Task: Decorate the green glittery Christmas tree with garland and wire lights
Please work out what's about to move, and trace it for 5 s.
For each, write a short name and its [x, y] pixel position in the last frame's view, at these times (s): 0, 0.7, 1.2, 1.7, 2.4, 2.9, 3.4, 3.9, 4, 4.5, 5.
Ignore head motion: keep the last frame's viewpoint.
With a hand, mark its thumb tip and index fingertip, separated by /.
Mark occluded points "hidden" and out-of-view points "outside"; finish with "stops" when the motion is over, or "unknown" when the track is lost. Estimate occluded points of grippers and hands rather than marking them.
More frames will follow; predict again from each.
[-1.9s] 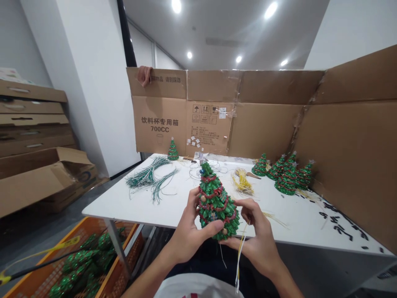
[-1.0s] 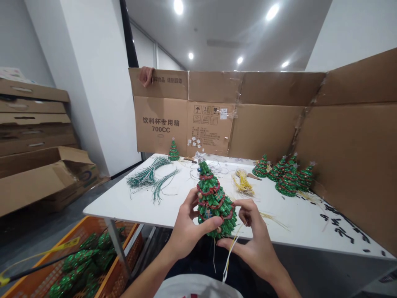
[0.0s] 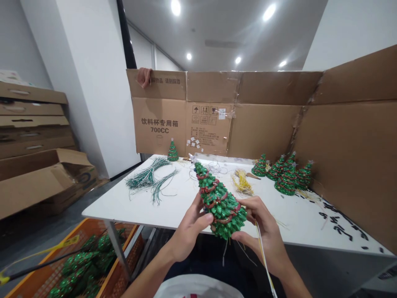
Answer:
green glittery Christmas tree with red garland: [218, 204] [211, 208] [214, 208] [217, 207] [209, 206] [213, 205] [213, 211] [207, 213] [209, 215] [213, 209] [216, 208]
yellow and white light wires: [264, 255] [248, 253] [248, 247] [249, 253] [249, 245] [259, 247] [236, 258] [250, 245] [242, 253] [254, 257] [254, 258]
left hand: [212, 211]/[215, 188] [212, 212]/[208, 193] [209, 212]/[207, 187] [207, 208]/[205, 195] [205, 202]/[200, 189] [204, 207]/[201, 186] [206, 213]/[208, 189] [191, 203]/[196, 187] [192, 205]/[198, 188] [196, 203]/[196, 184] [199, 199]/[202, 194]
right hand: [232, 230]/[237, 204] [227, 235]/[233, 205] [224, 243]/[223, 211] [222, 240]/[237, 216] [230, 228]/[234, 209] [224, 242]/[228, 206] [213, 245]/[235, 215] [231, 236]/[223, 210] [233, 243]/[220, 214] [222, 244]/[228, 209] [221, 244]/[235, 210]

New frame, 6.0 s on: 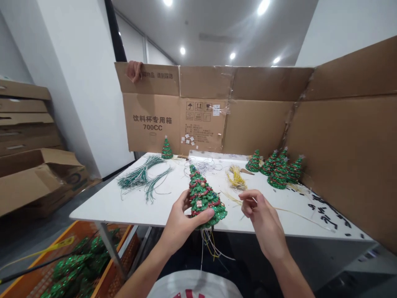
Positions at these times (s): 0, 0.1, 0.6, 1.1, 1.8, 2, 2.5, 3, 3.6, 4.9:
green glittery Christmas tree with red garland: [204, 199] [208, 201] [212, 204] [215, 210] stops
yellow and white light wires: [282, 210] [285, 210] [292, 211] [293, 219] [291, 237] [290, 240] [284, 249] [290, 243] [288, 246] [280, 244]
left hand: [213, 208]/[202, 188] [216, 212]/[206, 190] [223, 220]/[212, 194] [227, 229]/[215, 197] [228, 231]/[215, 198] [227, 231]/[210, 195] stops
right hand: [260, 195]/[241, 198] [266, 193]/[243, 197] [264, 193]/[247, 213] [270, 197]/[250, 211] [264, 212]/[241, 221] [261, 214]/[241, 220] [256, 224]/[243, 233] [259, 216]/[245, 227] [250, 214]/[242, 226] [236, 214]/[233, 218]

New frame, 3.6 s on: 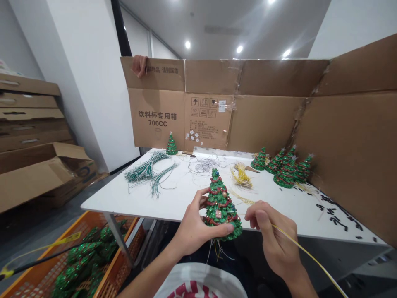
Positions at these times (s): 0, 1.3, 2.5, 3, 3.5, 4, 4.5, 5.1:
green glittery Christmas tree with red garland: [220, 207] [221, 207] [223, 208] [223, 209] [223, 209] [223, 209] [225, 206] [227, 211]
yellow and white light wires: [297, 244] [288, 242] [285, 254] [289, 248] [293, 252] [291, 253] [307, 248] [307, 249]
left hand: [233, 228]/[215, 190] [234, 228]/[215, 192] [236, 229]/[217, 192] [236, 230]/[218, 192] [236, 231]/[218, 192] [236, 232]/[217, 192] [237, 234]/[215, 190] [239, 253]/[214, 189]
right hand: [256, 211]/[248, 223] [241, 211]/[238, 214] [240, 215]/[236, 218] [238, 214]/[233, 215] [239, 216]/[234, 218] [239, 216]/[234, 219] [257, 216]/[254, 220] [261, 225]/[260, 229]

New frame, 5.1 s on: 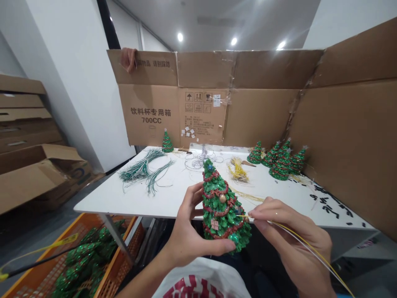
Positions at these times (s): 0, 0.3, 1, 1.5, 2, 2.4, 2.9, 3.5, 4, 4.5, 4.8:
green glittery Christmas tree with red garland: [221, 208] [221, 207] [217, 202] [217, 201] [216, 201] [215, 202] [213, 202] [212, 203] [213, 199] [211, 200] [210, 200]
yellow and white light wires: [300, 242] [296, 247] [274, 252] [265, 256] [264, 255] [259, 253] [260, 252] [256, 257] [277, 266] [276, 273] [271, 274]
left hand: [234, 249]/[208, 186] [234, 246]/[208, 186] [233, 236]/[206, 186] [233, 236]/[207, 186] [232, 232]/[207, 186] [223, 225]/[207, 185] [220, 220]/[204, 185] [217, 218]/[203, 185] [221, 218]/[206, 184] [217, 215]/[204, 184] [214, 215]/[203, 184]
right hand: [255, 220]/[254, 225] [250, 222]/[247, 227] [243, 221]/[235, 223] [241, 221]/[231, 222] [239, 218]/[232, 219] [235, 216]/[230, 219] [233, 214]/[227, 217] [231, 217]/[225, 217] [232, 212]/[229, 217] [231, 213]/[226, 217] [230, 212]/[225, 217]

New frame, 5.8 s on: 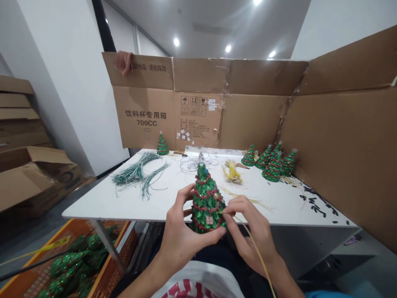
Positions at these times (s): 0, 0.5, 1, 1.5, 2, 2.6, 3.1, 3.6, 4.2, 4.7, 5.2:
green glittery Christmas tree with red garland: [207, 201] [215, 214] [192, 193] [191, 193] [179, 191] [157, 179] [171, 187] [167, 185] [173, 188] [175, 188] [160, 179]
yellow and white light wires: [257, 251] [286, 233] [256, 208] [252, 205] [239, 205] stops
white hot glue gun: hidden hidden hidden hidden [212, 199] [220, 198] [212, 209] [208, 215] [209, 217] [210, 219] [211, 210]
left hand: [219, 225]/[199, 187] [228, 252]/[205, 194] [201, 211]/[184, 179] [202, 213]/[182, 177] [188, 218]/[170, 175] [152, 174]/[160, 172] [175, 199]/[170, 170] [166, 192]/[165, 169] [173, 200]/[173, 176] [176, 198]/[174, 175] [150, 179]/[153, 169]
right hand: [229, 215]/[226, 219] [257, 202]/[257, 206] [253, 185]/[256, 185] [233, 191]/[235, 187] [210, 204]/[217, 204] [222, 197]/[216, 193] [207, 211]/[199, 215] [202, 218]/[201, 235] [200, 225]/[209, 246] [202, 223]/[207, 235] unknown

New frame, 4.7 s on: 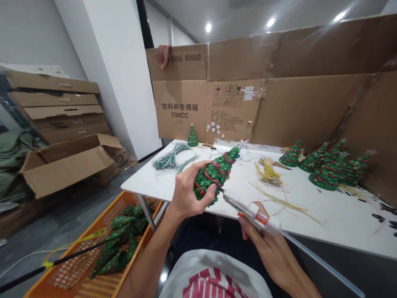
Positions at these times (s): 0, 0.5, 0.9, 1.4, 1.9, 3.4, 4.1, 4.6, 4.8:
green glittery Christmas tree with red garland: [214, 176] [200, 166] [217, 186] [220, 188] [219, 186] [251, 221] [255, 224] stops
white hot glue gun: [254, 215] [248, 205] [245, 200] [243, 202] [241, 200] [239, 190] stops
thin small stick: hidden hidden hidden hidden hidden [287, 190] [294, 189] [298, 190] [301, 192]
left hand: [215, 187]/[214, 164] [192, 165]/[193, 155] [204, 181]/[208, 165] [206, 184]/[211, 166] [204, 181]/[207, 165] [239, 210]/[263, 207] [251, 212]/[259, 210] [258, 216]/[255, 213] [258, 215]/[256, 213]

